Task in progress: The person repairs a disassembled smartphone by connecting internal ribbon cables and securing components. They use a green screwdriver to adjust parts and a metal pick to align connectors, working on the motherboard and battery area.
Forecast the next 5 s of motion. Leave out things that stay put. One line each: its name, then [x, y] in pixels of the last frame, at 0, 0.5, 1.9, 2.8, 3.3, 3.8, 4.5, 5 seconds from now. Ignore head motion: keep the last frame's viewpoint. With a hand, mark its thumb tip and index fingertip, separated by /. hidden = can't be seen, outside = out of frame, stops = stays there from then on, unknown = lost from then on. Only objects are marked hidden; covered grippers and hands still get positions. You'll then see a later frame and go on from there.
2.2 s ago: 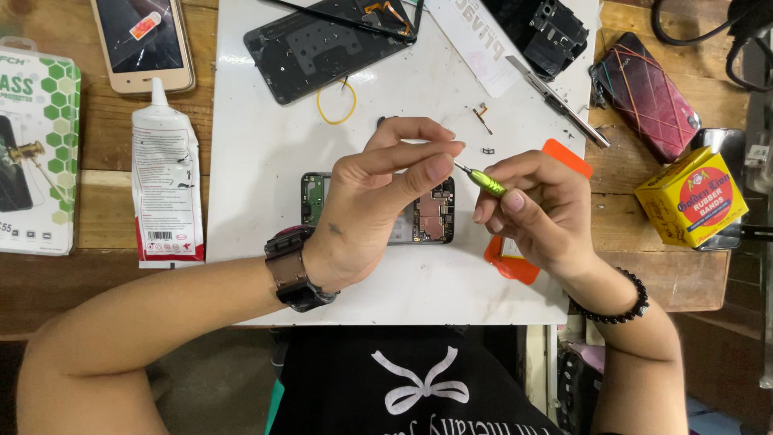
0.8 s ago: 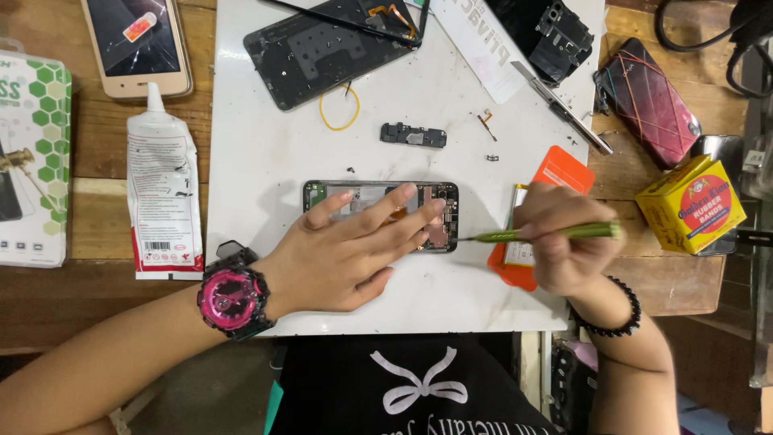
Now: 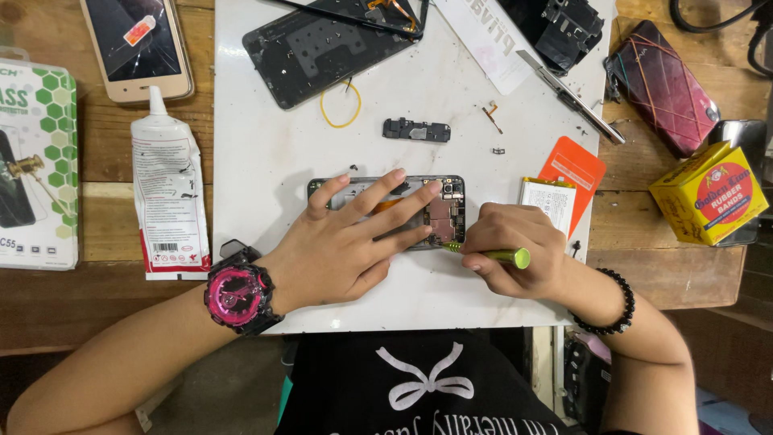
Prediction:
green screwdriver: [486, 253] [485, 255] [452, 252] [460, 248] [464, 246] [504, 281] [496, 299] [497, 294]
left hand: [392, 255]/[425, 227] [392, 254]/[425, 224] [392, 257]/[421, 228] [392, 256]/[424, 226] [392, 256]/[427, 226] [415, 274]/[413, 249] [415, 268]/[413, 255] [418, 275]/[416, 257]
right hand: [458, 255]/[475, 249] [455, 256]/[473, 249] [460, 283]/[471, 260] [456, 249]/[471, 235] [462, 247]/[477, 233] [528, 306]/[480, 265] [548, 347]/[473, 283] [545, 341]/[470, 278]

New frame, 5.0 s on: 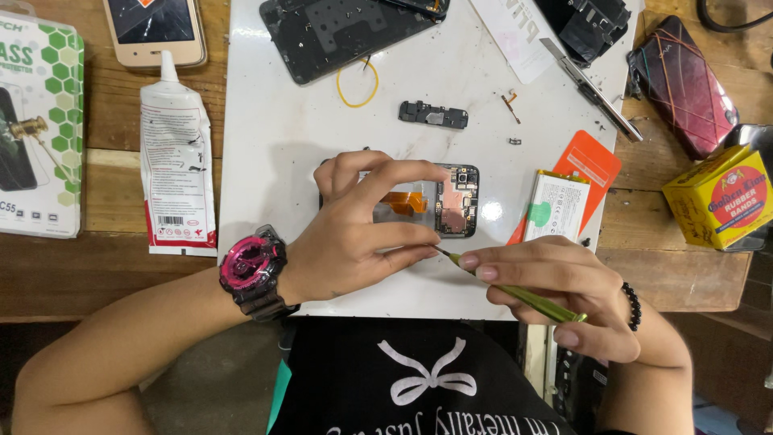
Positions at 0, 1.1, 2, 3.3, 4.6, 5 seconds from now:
green screwdriver: [515, 290] [492, 242] [476, 242] [463, 251] [564, 122] [543, 137]
left hand: [433, 266]/[432, 249] [427, 265]/[433, 226] [418, 260]/[434, 224] [412, 256]/[436, 227] [393, 233]/[406, 165] [382, 219]/[382, 202]
right hand: [563, 340]/[487, 272] [472, 243]/[504, 236] [463, 252]/[491, 241] [475, 266]/[478, 262] [559, 136]/[578, 68] [543, 146]/[540, 106]

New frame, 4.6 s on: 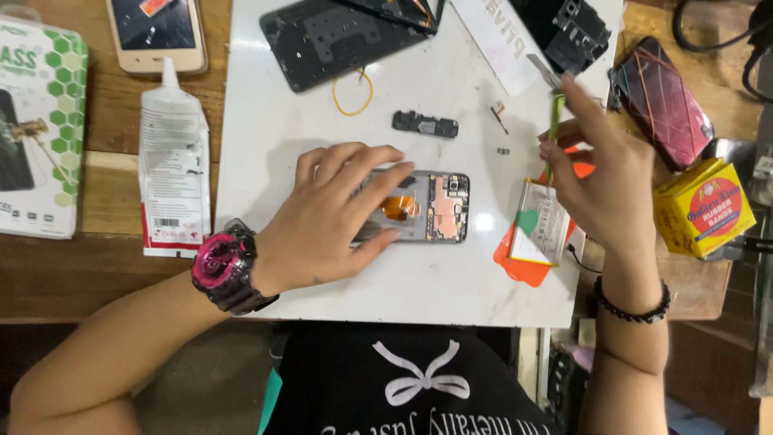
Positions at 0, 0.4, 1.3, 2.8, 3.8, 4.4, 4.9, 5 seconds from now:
green screwdriver: [553, 135] [533, 148] stops
orange ribbon cable: [397, 207] [399, 211] [398, 205] [413, 244] [416, 237] stops
left hand: [391, 239]/[404, 174] [380, 225]/[381, 209] [391, 220]/[387, 209] [394, 256]/[406, 242] [397, 251]/[408, 233] stops
right hand: [548, 148]/[565, 85] [533, 157]/[531, 120] [418, 216]/[405, 211] [449, 239]/[434, 231] [463, 249]/[432, 227] [466, 248]/[433, 225] stops

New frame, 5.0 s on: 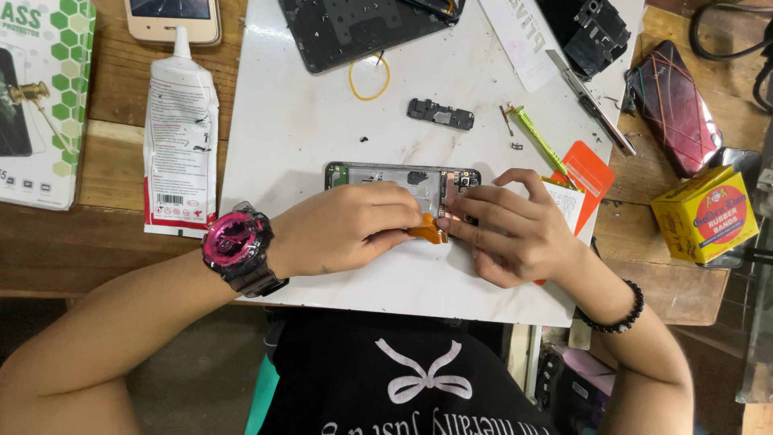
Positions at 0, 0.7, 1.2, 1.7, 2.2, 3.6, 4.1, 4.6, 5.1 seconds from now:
left hand: [404, 244]/[416, 227] [406, 244]/[413, 230] [409, 260]/[407, 250] [415, 255]/[430, 234] [415, 260]/[416, 239] [409, 247]/[410, 232] [415, 245]/[418, 232] [415, 251]/[416, 239] [411, 245]/[412, 229]
right hand: [479, 246]/[447, 221] [465, 255]/[451, 234] [479, 247]/[449, 226] [474, 246]/[449, 218] [474, 246]/[448, 220] [467, 248]/[445, 221] [463, 245]/[444, 220] stops

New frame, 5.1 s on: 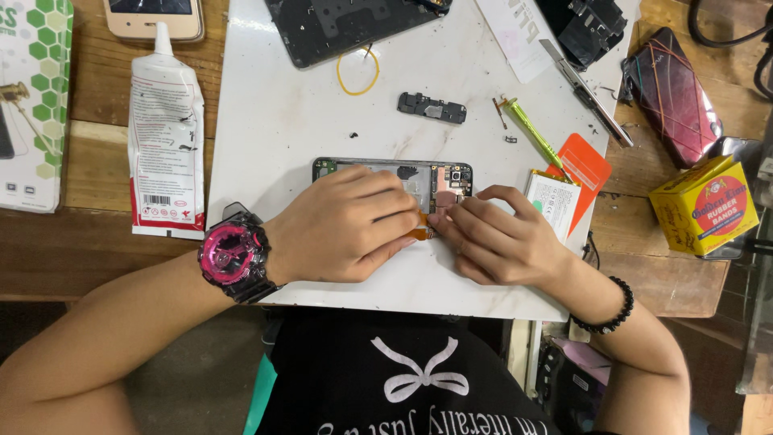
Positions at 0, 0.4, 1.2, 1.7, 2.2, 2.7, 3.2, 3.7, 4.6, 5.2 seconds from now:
left hand: [408, 243]/[408, 228] [409, 245]/[409, 229] [409, 255]/[407, 238] [405, 262]/[418, 224] [406, 244]/[421, 228] [409, 240]/[417, 226] [410, 244]/[417, 228] [403, 246]/[419, 233] [397, 262]/[417, 221] [404, 255]/[417, 227]
right hand: [456, 241]/[441, 215] [452, 242]/[444, 220] [462, 238]/[440, 218] [466, 238]/[439, 218] [469, 234]/[441, 217] [468, 236]/[441, 217] [468, 236]/[440, 217] [457, 233]/[441, 222] [477, 230]/[442, 221] [474, 234]/[441, 218]

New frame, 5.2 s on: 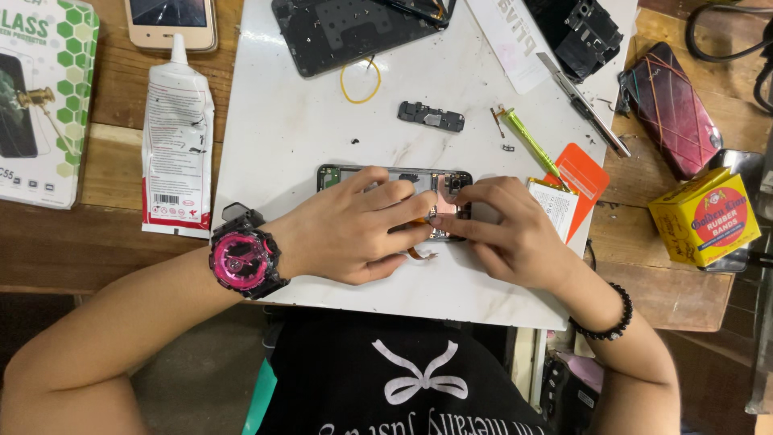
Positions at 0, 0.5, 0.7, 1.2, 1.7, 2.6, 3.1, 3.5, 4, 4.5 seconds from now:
orange ribbon cable: [417, 238] [415, 237] [416, 236] [416, 239] [416, 239] [416, 242] [416, 249] [414, 251] [404, 250] [404, 250]
left hand: [404, 258]/[418, 231] [407, 253]/[412, 231] [408, 254]/[413, 232] [408, 254]/[412, 231] [403, 249]/[420, 231] [401, 254]/[416, 233] [392, 250]/[417, 225] [399, 248]/[418, 223] [387, 242]/[360, 228] [391, 241]/[359, 223]
right hand: [473, 239]/[441, 222] [464, 239]/[440, 225] [461, 240]/[438, 225] [462, 245]/[441, 228] [468, 238]/[441, 225] [452, 240]/[440, 228] [445, 248]/[444, 242] [456, 256]/[446, 241] [450, 258]/[446, 246] [466, 257]/[442, 238]

